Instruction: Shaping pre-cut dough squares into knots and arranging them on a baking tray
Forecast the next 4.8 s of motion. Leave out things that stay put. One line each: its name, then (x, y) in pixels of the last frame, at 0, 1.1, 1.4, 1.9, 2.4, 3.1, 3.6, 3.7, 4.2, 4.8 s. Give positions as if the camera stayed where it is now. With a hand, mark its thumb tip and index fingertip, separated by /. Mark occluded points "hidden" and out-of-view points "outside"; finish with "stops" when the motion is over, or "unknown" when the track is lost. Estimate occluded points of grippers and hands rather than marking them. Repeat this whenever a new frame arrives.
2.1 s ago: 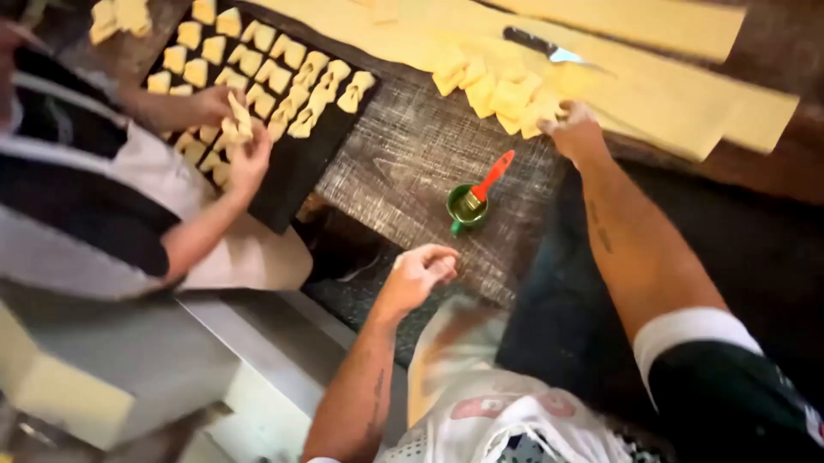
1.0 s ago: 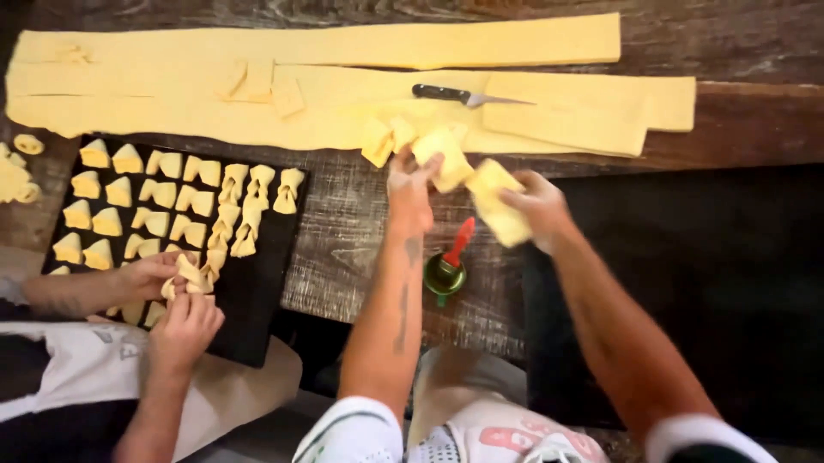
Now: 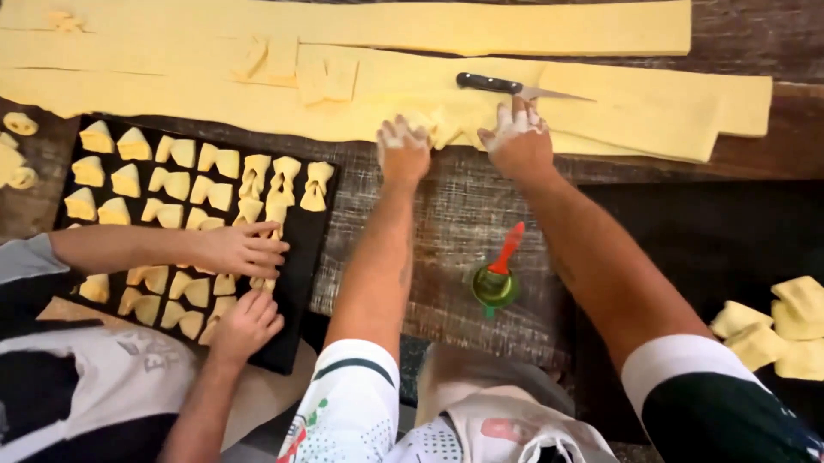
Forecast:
dough square: hidden (460, 141) (418, 126) (526, 199) (804, 407) outside outside stops
dough square: hidden hidden hidden hidden hidden (742, 291) outside outside outside outside
dough square: hidden (798, 291) (807, 303) (807, 303) (807, 303) (807, 303) (807, 303) (807, 303) (807, 303) (803, 316)
left hand: (425, 129)/(414, 130) (663, 301)/(649, 267) (436, 124)/(424, 112) (536, 211)/(515, 186) (785, 405)/(766, 361) (821, 292)/(797, 280) outside outside outside (815, 327)/(792, 300)
right hand: (480, 134)/(502, 103) (767, 320)/(788, 303) (684, 371)/(689, 354) (718, 395)/(721, 376) (792, 400)/(778, 373) outside outside outside outside outside

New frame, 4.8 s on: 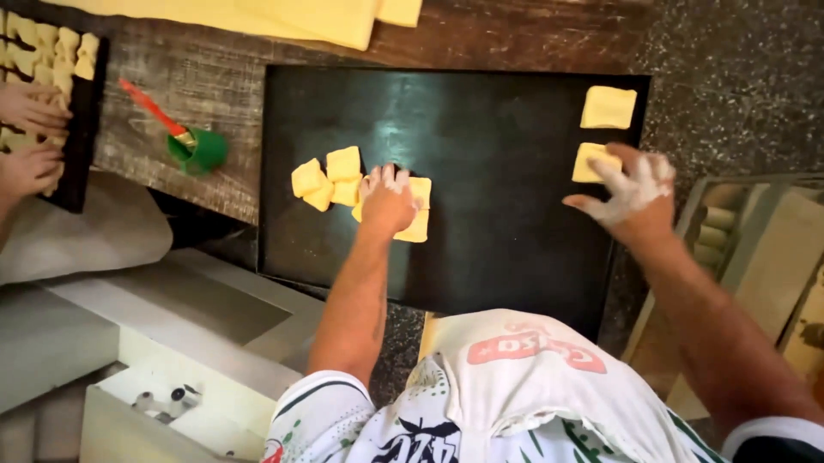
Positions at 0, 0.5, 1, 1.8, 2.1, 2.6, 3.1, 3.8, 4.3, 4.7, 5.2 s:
dough square: (412, 193) (570, 229) (584, 216) (592, 216) (592, 216) (592, 214) (587, 221) (578, 218) stops
dough square: (413, 226) (413, 226) (413, 226) (557, 285) (578, 266) (585, 267) (569, 267) stops
dough square: (368, 215) (368, 215) (368, 215) (368, 215) (368, 215) (368, 215) (382, 214) (557, 321) (570, 308) (567, 319) (559, 312)
dough square: (374, 192) (374, 192) (374, 192) (374, 192) (374, 192) (374, 192) (374, 192) (376, 202) (416, 256) (480, 277) (505, 176)
left hand: (419, 202)/(404, 178) (561, 231)/(560, 204) (566, 221)/(571, 206) (550, 285)/(541, 270) (563, 276)/(565, 244) (567, 282)/(581, 257) (375, 227)/(359, 207) (366, 205)/(377, 177) (412, 275)/(413, 239) (481, 286)/(483, 255) (508, 165)/(508, 144)
right hand: (565, 197)/(593, 163) (576, 241)/(583, 210) (593, 234)/(596, 211) (567, 302)/(570, 272) (585, 289)/(592, 259) (594, 239)/(605, 218) (570, 248)/(596, 218) (558, 325)/(568, 310) (569, 326)/(573, 308) (545, 312)/(554, 284) (515, 179)/(525, 169)

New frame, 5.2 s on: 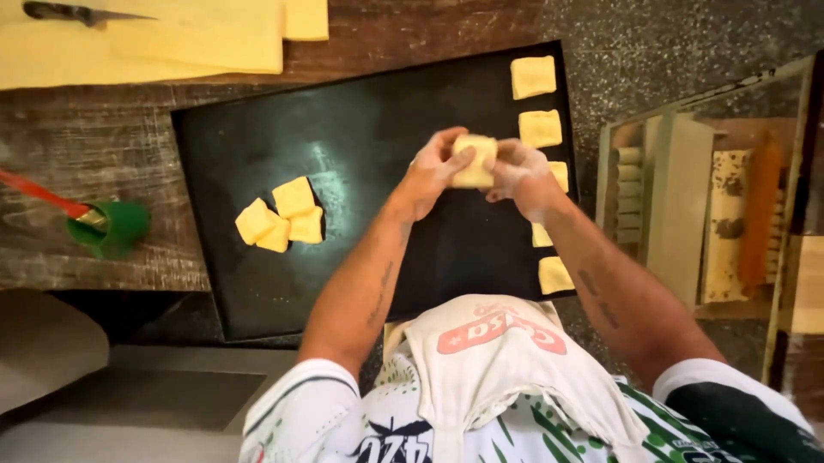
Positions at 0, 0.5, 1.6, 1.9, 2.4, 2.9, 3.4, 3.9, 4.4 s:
dough square: (556, 176) (556, 176) (556, 176) (556, 176) (556, 176) (556, 176) (556, 176) (537, 180) (542, 182)
dough square: (472, 161) (463, 88) (470, 91) stops
dough square: (294, 197) (294, 197) (352, 207) (441, 194) (480, 140) stops
dough square: (306, 226) (306, 226) (306, 226) (306, 226) (306, 226) (306, 226) (403, 240) (482, 189) (490, 187)
left hand: (476, 149)/(465, 130) (457, 100)/(452, 69) (353, 202)/(352, 182) (438, 202)/(428, 162) (469, 152)/(461, 128) (365, 185)/(364, 159) (410, 263)/(406, 213) (473, 215)/(477, 183) (492, 207)/(486, 179)
right hand: (484, 161)/(487, 150) (483, 91)/(497, 78) (408, 217)/(408, 190) (448, 187)/(455, 175) (488, 151)/(500, 130) (496, 172)/(506, 147) (404, 254)/(406, 225) (523, 197)/(537, 184) (540, 201)/(547, 174)

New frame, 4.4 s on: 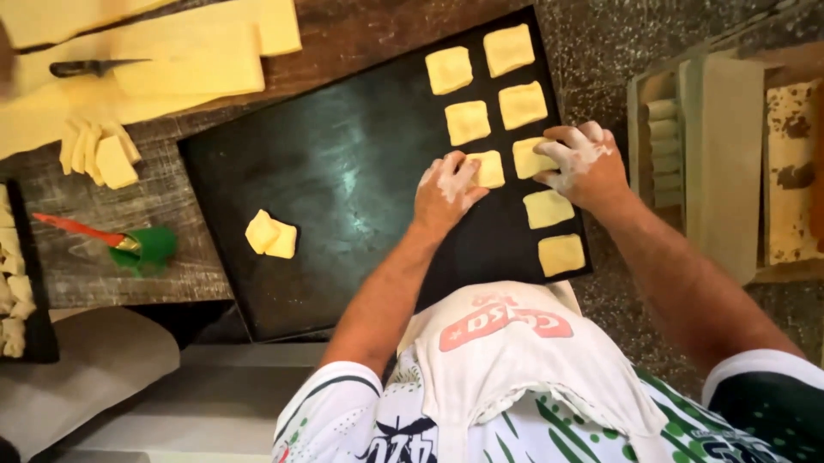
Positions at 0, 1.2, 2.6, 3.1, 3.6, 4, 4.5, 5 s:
dough square: (534, 157) (539, 190) stops
dough square: (261, 231) (486, 229) (494, 219) (494, 219) (494, 219) (494, 219) (502, 221) (499, 226)
dough square: (282, 240) (282, 240) (366, 255) (495, 285) (515, 266) stops
left hand: (487, 190)/(476, 162) (473, 249)/(477, 212) (366, 265)/(347, 229) (488, 278)/(492, 259) (516, 282)/(504, 255) (509, 283)/(509, 254) (491, 245)/(496, 213) (472, 210)/(469, 189)
right hand: (537, 177)/(539, 148) (494, 238)/(511, 226) (441, 299)/(446, 276) (509, 270)/(515, 243) (534, 272)/(547, 261) (568, 264)/(577, 259) (560, 261)/(567, 254) (568, 259)/(579, 251)

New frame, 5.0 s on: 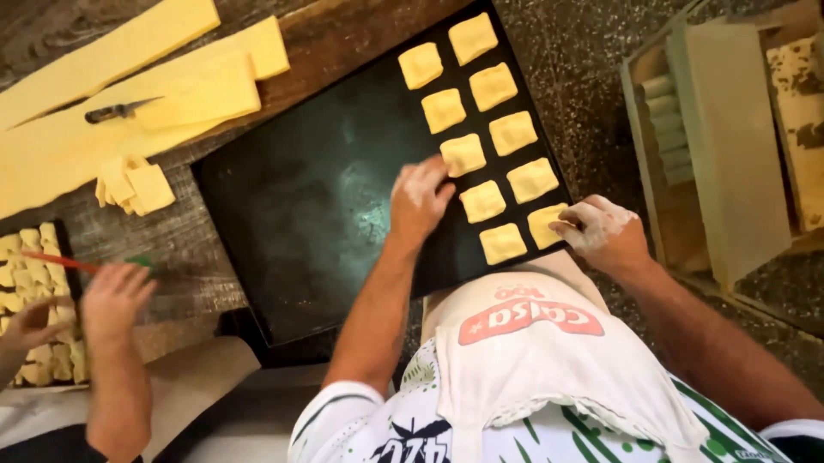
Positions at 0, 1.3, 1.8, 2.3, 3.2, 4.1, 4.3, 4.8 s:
black baking tray: (380, 183) (357, 188) (345, 190) stops
stack of dough pieces: (134, 185) (134, 185) (134, 185) (140, 178) (129, 258) stops
dough piece: hidden hidden hidden hidden (141, 290) (196, 261) (198, 261) (159, 248)
left hand: (455, 188)/(450, 168) (273, 320)/(272, 317) (95, 239)/(101, 234) (94, 176)/(105, 179) (127, 292)/(133, 280) (175, 275)/(174, 267) (180, 286)/(168, 265) (171, 290)/(147, 261)

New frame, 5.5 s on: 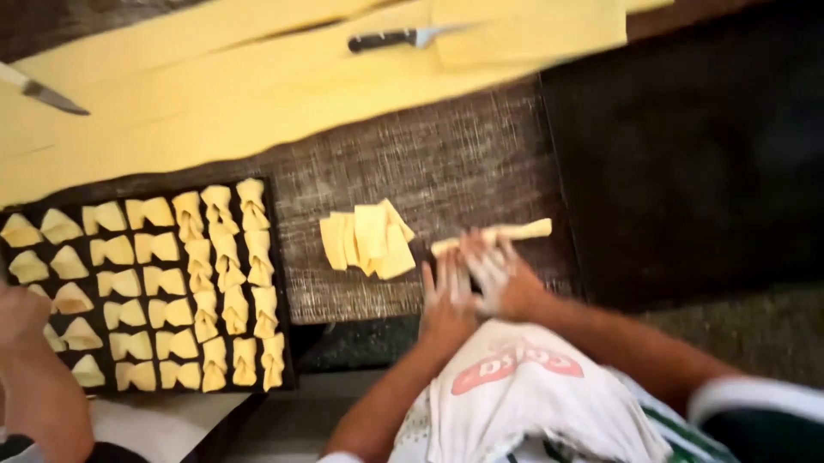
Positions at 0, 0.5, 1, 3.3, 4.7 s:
dough piece: (492, 235) (485, 249) (545, 286) hidden outside
dough piece: hidden hidden hidden (385, 224) (490, 254)
left hand: (493, 305)/(462, 259) (477, 290)/(458, 238) (475, 300)/(472, 279) (402, 231)/(391, 223) (460, 278)/(461, 249)
right hand: (457, 311)/(459, 248) (474, 264)/(484, 219) (583, 247)/(576, 221) unknown

